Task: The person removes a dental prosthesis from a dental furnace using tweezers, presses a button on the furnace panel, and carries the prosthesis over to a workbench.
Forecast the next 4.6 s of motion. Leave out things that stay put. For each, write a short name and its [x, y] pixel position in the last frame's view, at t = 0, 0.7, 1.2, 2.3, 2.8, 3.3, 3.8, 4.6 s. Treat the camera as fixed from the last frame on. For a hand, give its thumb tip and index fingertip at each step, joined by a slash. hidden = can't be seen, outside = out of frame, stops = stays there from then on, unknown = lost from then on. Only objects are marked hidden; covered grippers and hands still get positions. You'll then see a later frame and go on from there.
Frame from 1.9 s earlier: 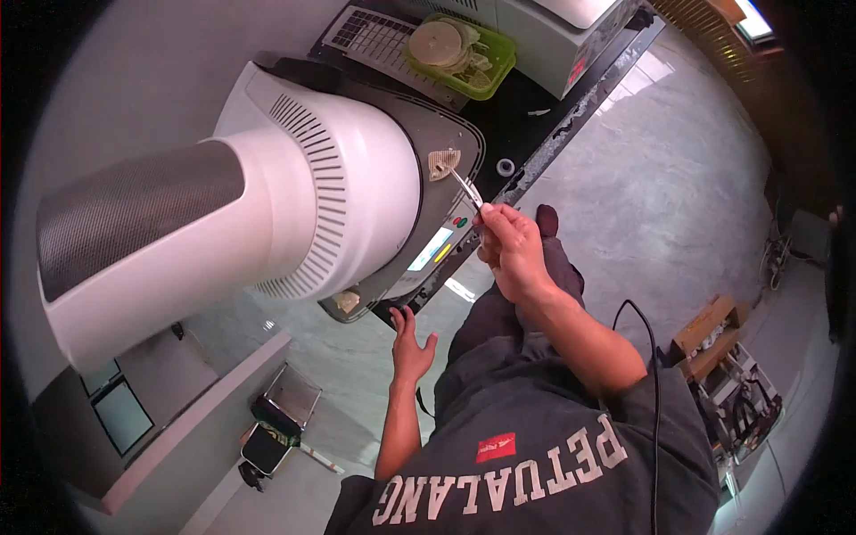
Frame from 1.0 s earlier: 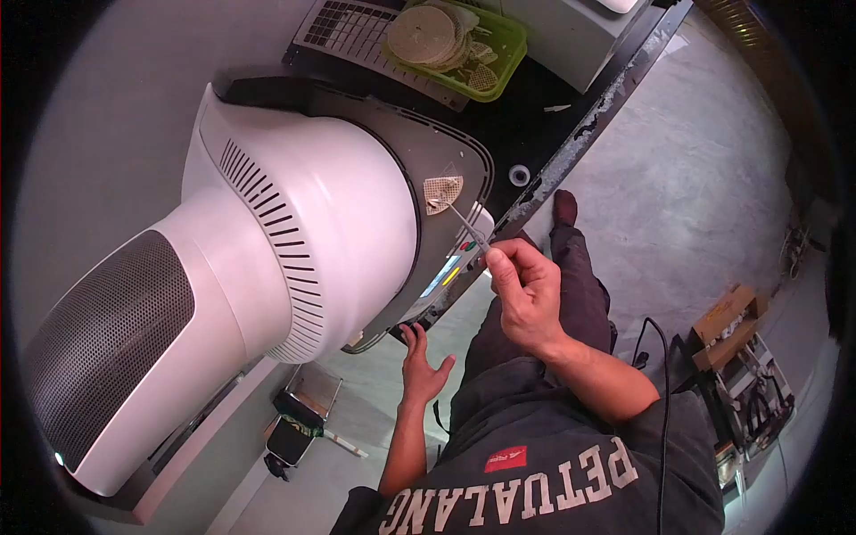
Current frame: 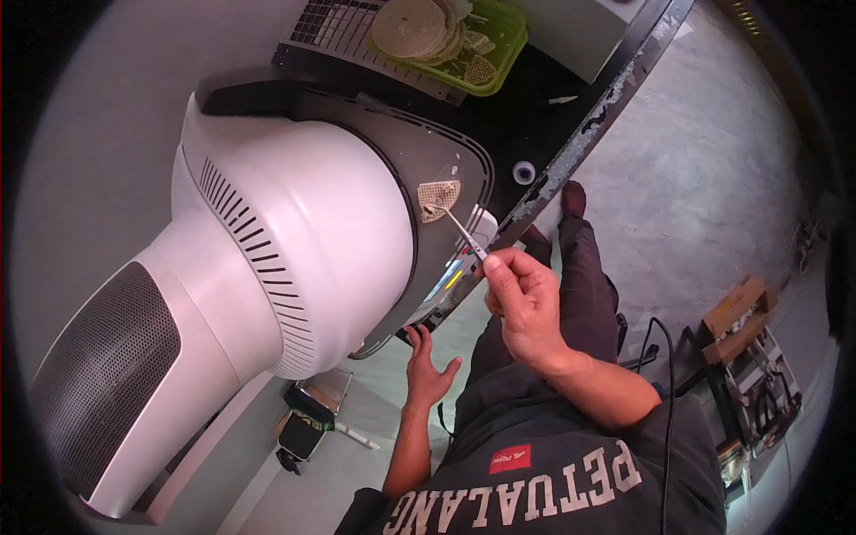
metal tweezers: [468, 237] [468, 236] [470, 237] [479, 232] [479, 233] [474, 238] [485, 247] [487, 260]
small dental crown: [429, 210] [429, 210] [435, 210] [440, 203] [440, 203] [438, 210] [446, 221] [446, 235]
right hand: [492, 262]/[478, 277] [493, 263]/[483, 271] [494, 267]/[487, 274] [501, 259]/[489, 267] [503, 260]/[491, 270] [500, 266]/[493, 272] [504, 275]/[499, 274] [502, 284]/[503, 280]

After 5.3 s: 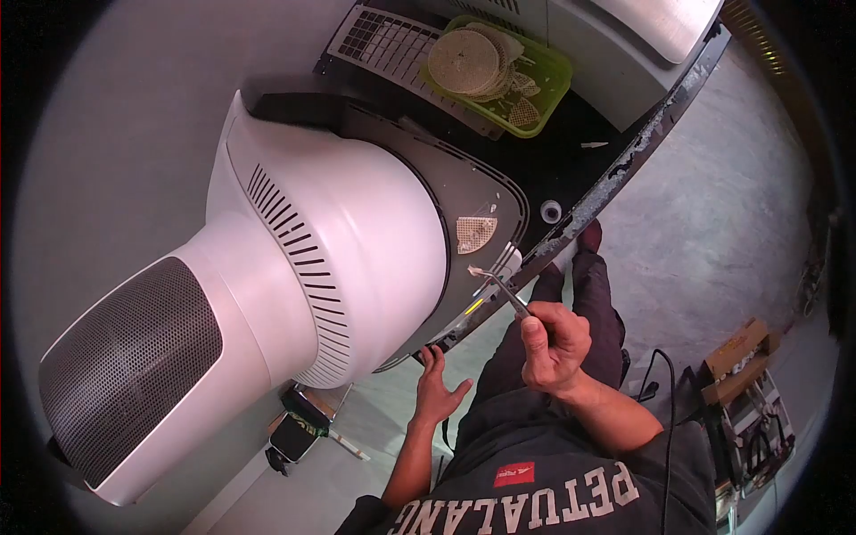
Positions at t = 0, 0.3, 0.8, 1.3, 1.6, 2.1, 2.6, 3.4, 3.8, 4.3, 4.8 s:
metal tweezers: [512, 297] [500, 274] [500, 270] [501, 272] [501, 272] [501, 272] [503, 272] [505, 273] [510, 271] [508, 275] [519, 273]
small dental crown: [475, 270] [467, 249] [473, 238] [474, 240] [475, 239] [476, 237] [480, 236] [481, 235] [488, 232] stops
right hand: [524, 321]/[525, 317] [527, 299]/[516, 308] [528, 287]/[514, 310] [529, 288]/[517, 310] unknown

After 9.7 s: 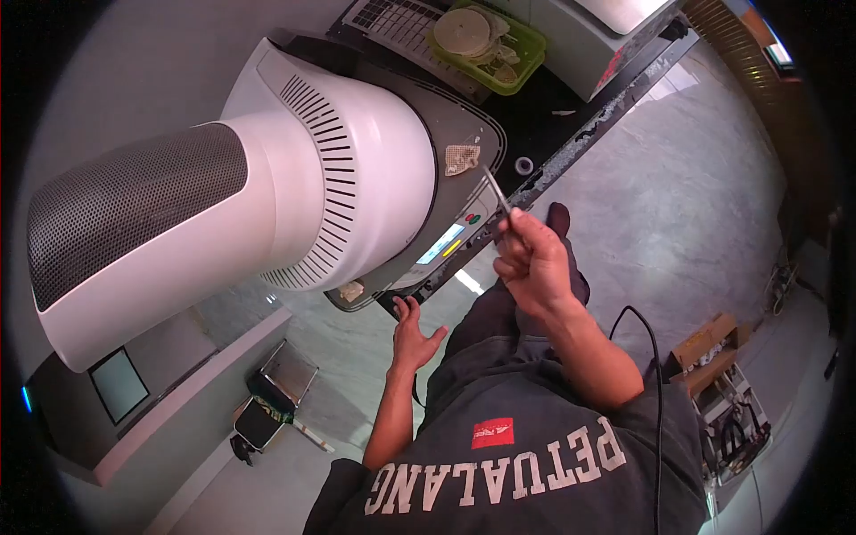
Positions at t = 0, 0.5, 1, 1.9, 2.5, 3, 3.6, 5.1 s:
metal tweezers: [499, 191] [495, 193] [495, 192] [484, 214] [501, 203] [495, 206] [503, 197] [487, 200]
small dental crown: [473, 163] hidden hidden [454, 187] hidden hidden hidden hidden

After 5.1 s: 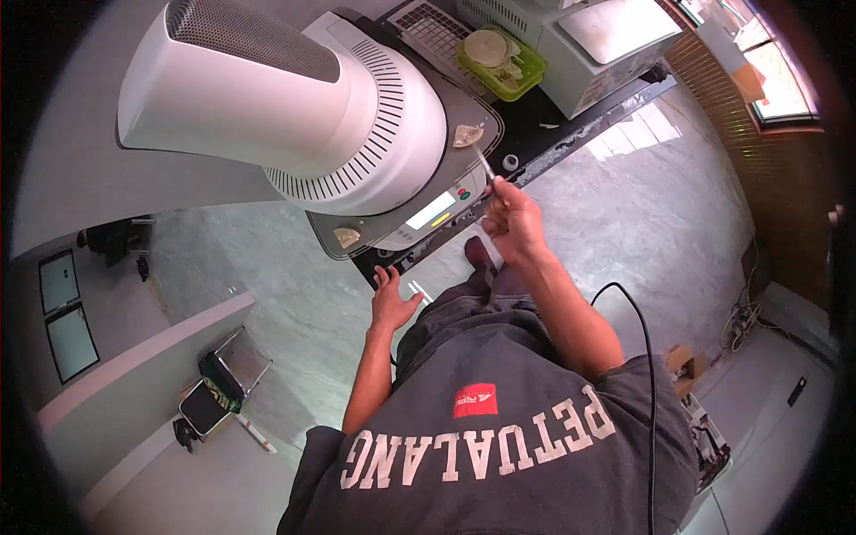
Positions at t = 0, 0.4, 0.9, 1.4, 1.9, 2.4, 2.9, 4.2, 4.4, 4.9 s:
metal tweezers: [486, 165] [488, 165] [488, 163] [488, 164] [482, 162] [481, 163] [483, 165] [476, 184] [444, 213] [373, 319]
small dental crown: hidden hidden hidden hidden hidden hidden hidden hidden [413, 192] [324, 299]
right hand: [501, 178]/[493, 190] [499, 180]/[491, 191] [499, 179]/[492, 192] [501, 177]/[494, 190] [499, 177]/[492, 189] [496, 180]/[488, 194] [498, 181]/[491, 193] [491, 188]/[484, 204] [467, 219]/[463, 237] [376, 310]/[380, 327]

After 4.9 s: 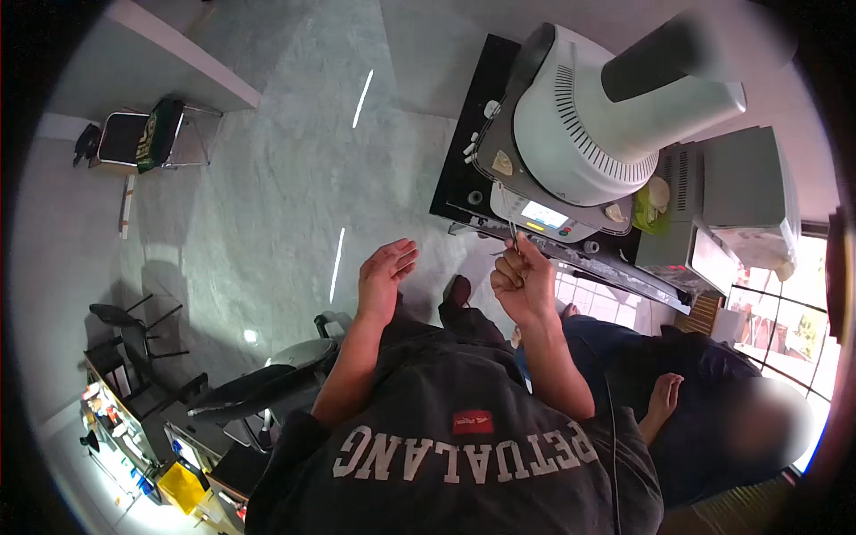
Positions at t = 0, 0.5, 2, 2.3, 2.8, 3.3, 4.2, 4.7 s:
metal tweezers: [514, 235] [354, 190] [101, 296] [97, 336] [92, 365] [91, 385] [107, 413] [110, 424]
small dental crown: [484, 180] [341, 163] [99, 301] [96, 341] [92, 372] [92, 391] [108, 417] [111, 427]
left hand: [394, 253]/[405, 243] [277, 222]/[297, 213] [124, 344]/[124, 331] [118, 370]/[117, 359] [114, 393]/[113, 385] [115, 409]/[113, 403] [134, 442]/[134, 437] [132, 439]/[131, 436]
right hand: [524, 234]/[513, 246] [369, 205]/[359, 219] [102, 289]/[104, 294] [96, 328]/[98, 332] [92, 362]/[94, 364] [90, 381]/[91, 382] [106, 409]/[106, 411] [109, 421]/[108, 422]

